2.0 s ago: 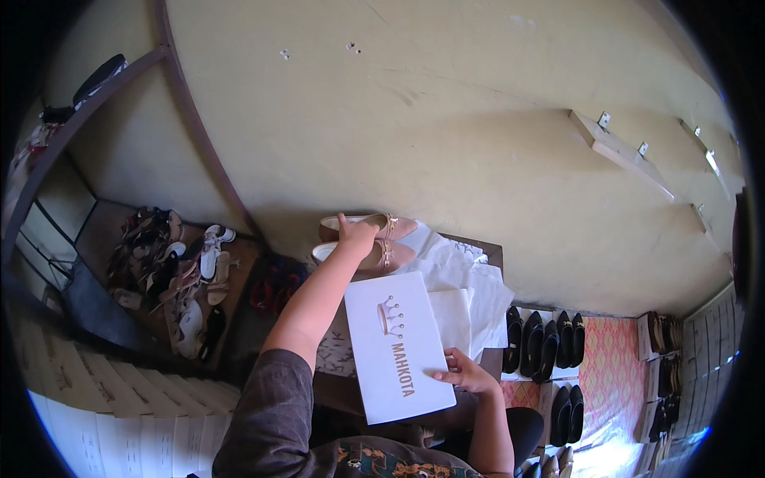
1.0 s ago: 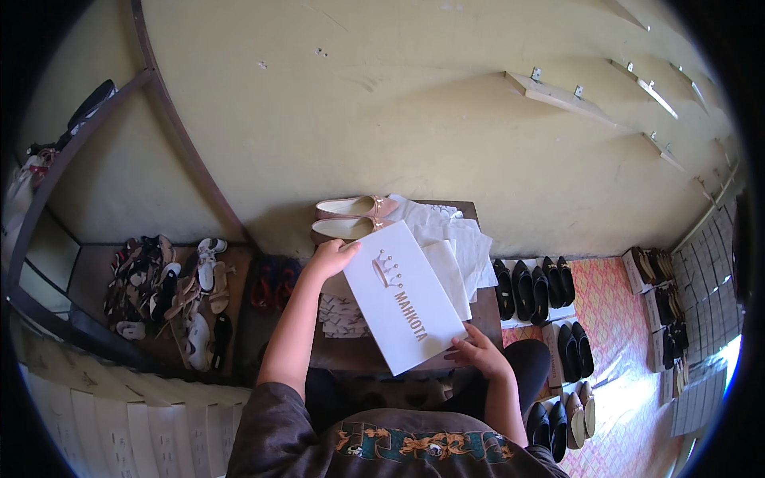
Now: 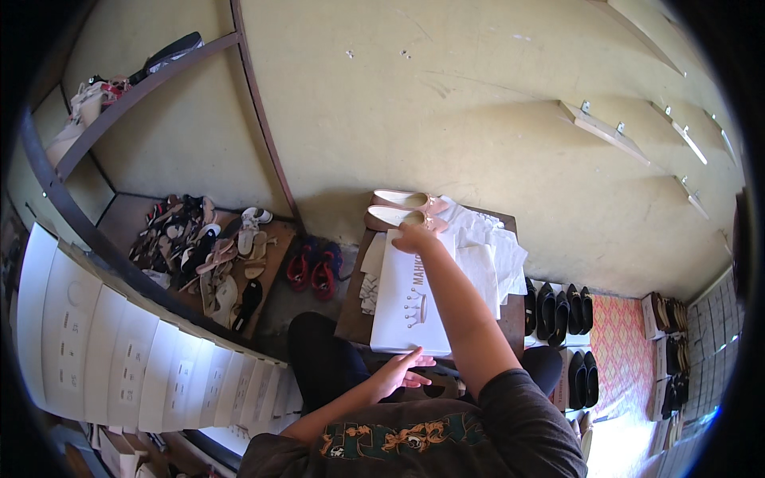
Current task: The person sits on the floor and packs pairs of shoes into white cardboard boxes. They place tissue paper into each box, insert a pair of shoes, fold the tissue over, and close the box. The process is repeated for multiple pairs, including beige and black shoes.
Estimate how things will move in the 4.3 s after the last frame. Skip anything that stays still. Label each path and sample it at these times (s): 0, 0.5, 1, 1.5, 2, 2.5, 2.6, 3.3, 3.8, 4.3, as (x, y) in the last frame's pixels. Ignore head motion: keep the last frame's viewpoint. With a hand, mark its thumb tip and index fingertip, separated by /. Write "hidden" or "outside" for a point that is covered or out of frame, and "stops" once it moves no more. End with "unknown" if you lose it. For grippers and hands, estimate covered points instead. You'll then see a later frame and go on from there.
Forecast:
white MAHKOTA shoe box: (412, 294) (420, 291) (418, 290) (419, 285) (392, 283) (381, 290) (381, 292) (381, 289) (380, 283) (380, 283)
left hand: (419, 348)/(430, 358) (410, 352)/(404, 329) (420, 354)/(415, 316) (424, 346)/(411, 313) (352, 330)/(313, 311) (319, 331)/(323, 319) (319, 332)/(322, 320) (330, 317)/(329, 309) (392, 325)/(381, 313) (428, 341)/(420, 326)
right hand: (397, 243)/(401, 228) (465, 283)/(470, 274) (464, 310)/(449, 313) (467, 308)/(451, 313) (440, 331)/(442, 313) (444, 330)/(445, 312) (446, 330)/(446, 312) (444, 327)/(445, 314) (476, 324)/(476, 310) (478, 319)/(476, 316)

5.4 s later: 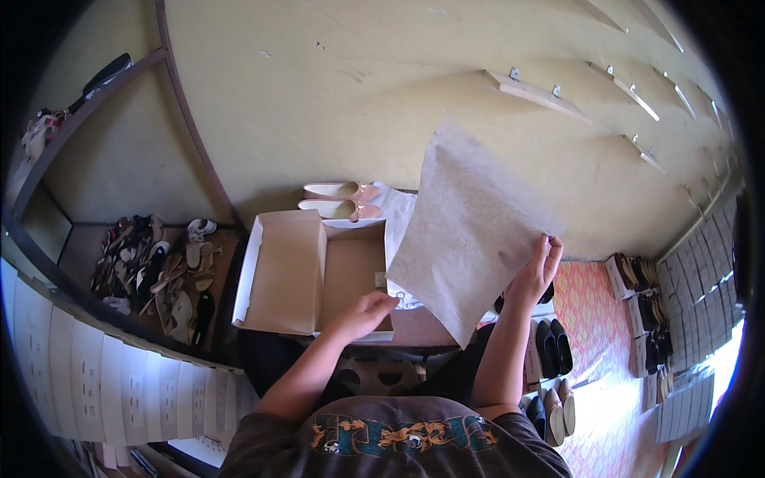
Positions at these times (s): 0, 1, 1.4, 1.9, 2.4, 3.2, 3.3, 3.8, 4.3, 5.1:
white MAHKOTA shoe box: (320, 275) (320, 275) (320, 275) (320, 275) (320, 275) (332, 283) stops
white tissue paper sheet: (469, 233) (414, 251) (411, 265) (412, 269) (415, 272) (424, 260) (427, 262) (431, 260) (428, 254) (425, 258)
left hand: (398, 301)/(393, 303) (341, 252)/(340, 261) (355, 273)/(347, 247) (372, 311)/(377, 268) (375, 291)/(373, 273) (381, 289)/(378, 261) (387, 294)/(383, 256) (394, 302)/(386, 257) (375, 259)/(362, 256) (328, 192)/(329, 193)
right hand: (545, 240)/(542, 234) (463, 292)/(464, 288) (448, 291)/(443, 287) (446, 292)/(440, 291) (459, 279)/(454, 279) (482, 253)/(475, 259) (486, 258)/(478, 262) (491, 251)/(481, 253) (485, 252)/(476, 255) (481, 259)/(484, 266)

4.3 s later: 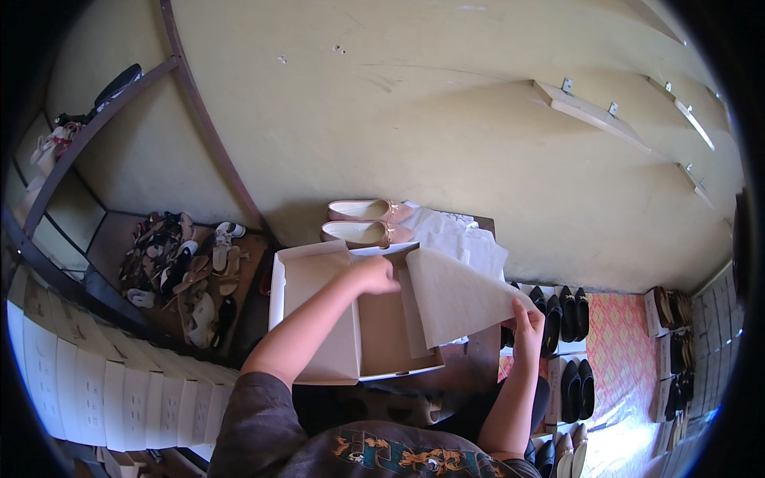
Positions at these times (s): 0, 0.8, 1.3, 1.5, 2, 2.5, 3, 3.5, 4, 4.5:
white tissue paper sheet: (453, 299) (451, 304) (451, 300) (450, 299) (448, 296) (450, 298) (452, 298) (456, 294) (422, 277) (381, 302)
beige flat shoe with bow: (369, 212) (373, 207) (398, 211) (383, 231) (384, 326) (400, 310) (406, 313) (410, 312) (402, 323) hidden
left hand: (398, 292)/(385, 286) (356, 210)/(358, 211) (370, 218)/(365, 211) (373, 242)/(361, 235) (394, 308)/(387, 297) (415, 307)/(402, 286) (409, 309)/(408, 290) (396, 308)/(389, 291) (367, 269)/(371, 276) (360, 298)/(343, 291)
right hand: (517, 299)/(508, 300) (512, 304)/(515, 309) (506, 300)/(505, 300) (504, 298)/(502, 301) (499, 299)/(491, 303) (499, 300)/(495, 303) (499, 300)/(493, 302) (497, 298)/(498, 286) (418, 325)/(412, 299) (375, 334)/(370, 310)

